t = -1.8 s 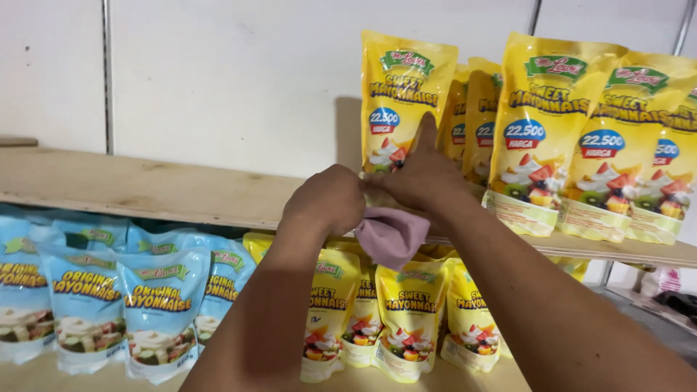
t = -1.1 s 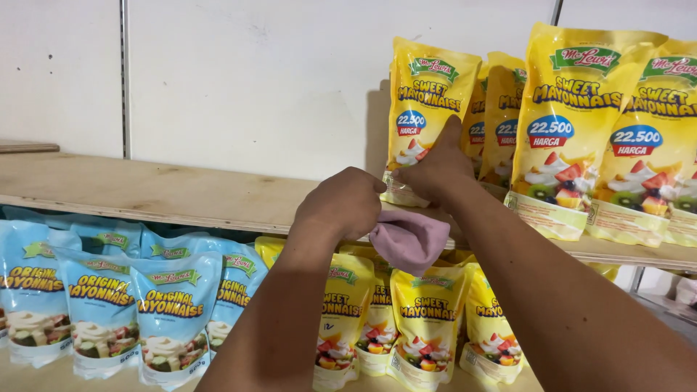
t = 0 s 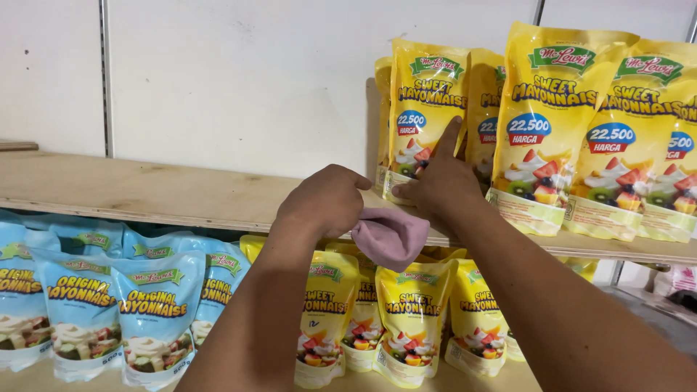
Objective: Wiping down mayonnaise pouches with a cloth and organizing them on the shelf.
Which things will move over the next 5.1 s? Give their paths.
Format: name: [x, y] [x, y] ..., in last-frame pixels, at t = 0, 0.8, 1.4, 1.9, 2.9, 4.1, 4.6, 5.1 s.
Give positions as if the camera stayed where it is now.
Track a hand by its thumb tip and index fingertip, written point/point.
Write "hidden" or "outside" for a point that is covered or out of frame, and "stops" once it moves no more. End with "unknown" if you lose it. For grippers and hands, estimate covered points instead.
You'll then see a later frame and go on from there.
pink cloth: [390, 237] [393, 237] outside outside outside outside stops
yellow sweet mayonnaise pouch: [427, 122] [469, 117] stops
left hand: [350, 200]/[366, 186] [369, 177]/[375, 168] [416, 341]/[434, 331] outside outside outside outside outside
right hand: [396, 195]/[468, 119] [400, 259]/[421, 193] outside/[470, 372] outside outside outside outside outside

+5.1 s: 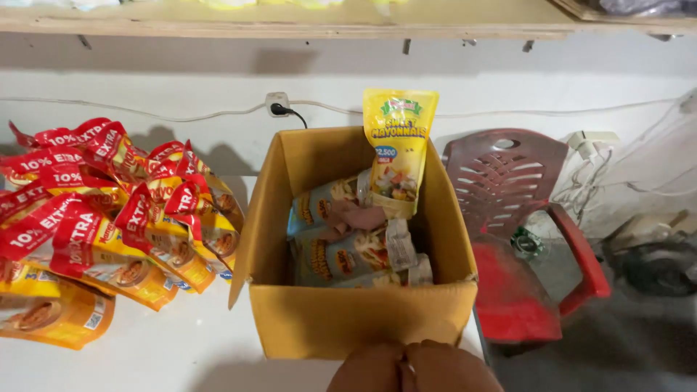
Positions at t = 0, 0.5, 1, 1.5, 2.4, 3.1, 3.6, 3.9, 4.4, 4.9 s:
pink cloth: [353, 219] [356, 230] [386, 268] [359, 282] stops
yellow sweet mayonnaise pouch: [397, 152] [397, 152] [393, 145] [387, 133] [338, 80] outside outside outside outside outside
left hand: [397, 358]/[387, 351] [354, 194]/[349, 197] [372, 137]/[383, 155] [363, 109]/[375, 139] [277, 45]/[308, 62] outside outside outside outside outside
right hand: [404, 379]/[412, 359] [355, 229]/[358, 218] [375, 205]/[378, 210] [414, 139]/[405, 151] [404, 87]/[381, 92] outside outside outside outside outside

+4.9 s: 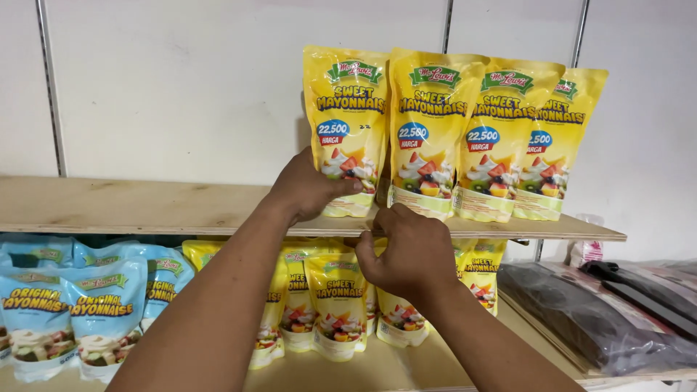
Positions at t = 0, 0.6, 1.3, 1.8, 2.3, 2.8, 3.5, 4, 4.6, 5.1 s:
left hand: [359, 190]/[348, 162] [366, 196]/[352, 163] [378, 346]/[362, 314] outside outside outside outside outside outside outside
right hand: [366, 237]/[376, 232] [368, 236]/[377, 232] [373, 351]/[377, 309] outside outside outside outside outside outside outside

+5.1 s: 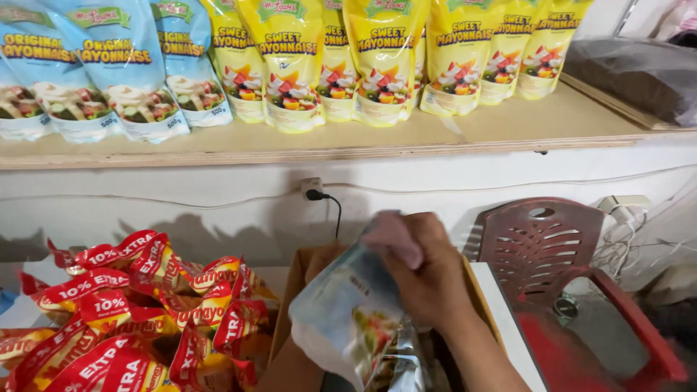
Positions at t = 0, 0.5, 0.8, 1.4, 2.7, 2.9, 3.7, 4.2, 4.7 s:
pink cloth: [392, 237] [347, 240] [419, 223] [449, 232] [406, 245] [420, 238] [358, 262] [374, 241] [389, 221]
blue original mayonnaise pouch: [348, 314] [345, 297] [374, 287] [386, 279] [358, 277] [358, 277] [372, 256] [326, 255] [317, 248]
left hand: [306, 236]/[362, 253] [323, 236]/[343, 240] [389, 259]/[360, 218] [353, 232]/[372, 236] [307, 224]/[351, 220] [304, 222]/[340, 219] [326, 235]/[353, 232] [296, 237]/[338, 231] [282, 248]/[316, 247]
right hand: [388, 246]/[399, 209] [353, 250]/[355, 213] [413, 224]/[393, 213] [408, 214]/[402, 217] [417, 218]/[395, 213] [392, 232]/[399, 241] [342, 274]/[332, 260] [364, 227]/[356, 212] [392, 206]/[382, 201]

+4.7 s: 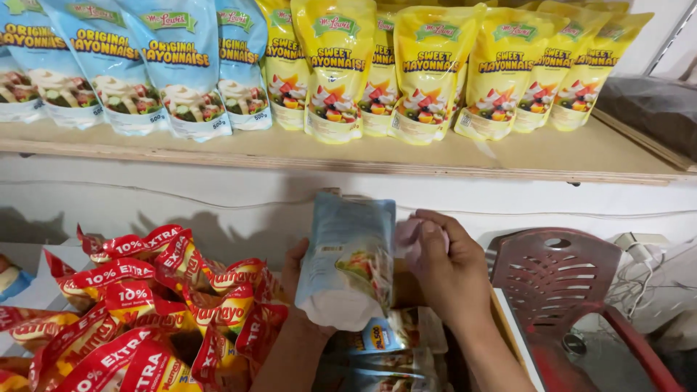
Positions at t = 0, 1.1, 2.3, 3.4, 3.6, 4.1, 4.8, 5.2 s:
pink cloth: [409, 237] [364, 309] hidden [434, 319] [358, 263] [431, 270] [381, 249] [361, 240]
blue original mayonnaise pouch: [348, 261] [384, 291] [343, 268] [376, 268] [382, 267] [401, 282] [402, 288] [339, 262]
left hand: [311, 258]/[343, 259] [353, 281]/[366, 272] [292, 245]/[339, 235] [380, 268]/[386, 261] [387, 277]/[390, 261] [398, 280]/[403, 269] [346, 281]/[404, 292] [320, 241]/[369, 240]
right hand: [427, 226]/[415, 219] [349, 310]/[338, 284] [379, 281]/[365, 286] [426, 241]/[433, 261] [383, 262]/[386, 250] [453, 233]/[444, 226] [404, 263]/[387, 245] [381, 256]/[364, 236]

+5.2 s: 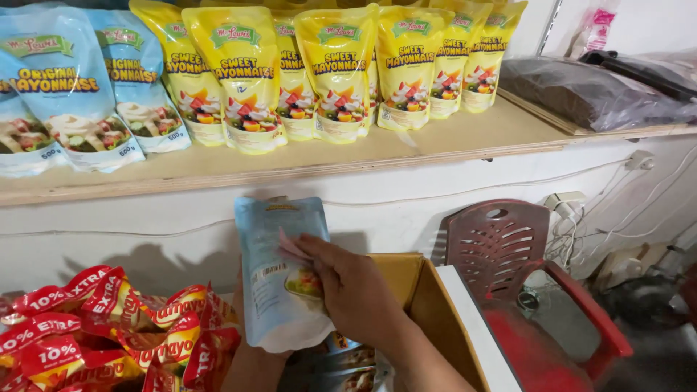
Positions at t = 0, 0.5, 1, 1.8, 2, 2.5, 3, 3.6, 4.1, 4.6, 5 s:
pink cloth: [294, 246] hidden hidden [262, 329] [336, 227] [326, 260] [322, 236] [335, 239] [389, 262] [400, 174] outside
blue original mayonnaise pouch: [283, 272] [334, 257] [302, 291] [315, 296] [323, 306] [316, 309] [296, 289] [306, 299] [319, 277] [336, 249] outside
left hand: [260, 254]/[310, 244] [315, 260]/[317, 250] [288, 259]/[304, 253] [284, 256]/[311, 260] [283, 255]/[320, 266] [260, 255]/[320, 266] [256, 256]/[302, 252] [287, 275]/[321, 266] unknown
right hand: [315, 259]/[297, 242] [318, 251]/[333, 244] [330, 250]/[343, 258] [302, 324]/[263, 317] [333, 240]/[331, 230] [312, 264]/[306, 257] [308, 263]/[296, 261] [328, 261]/[319, 257] [386, 200]/[367, 207] [364, 131]/[353, 141] outside

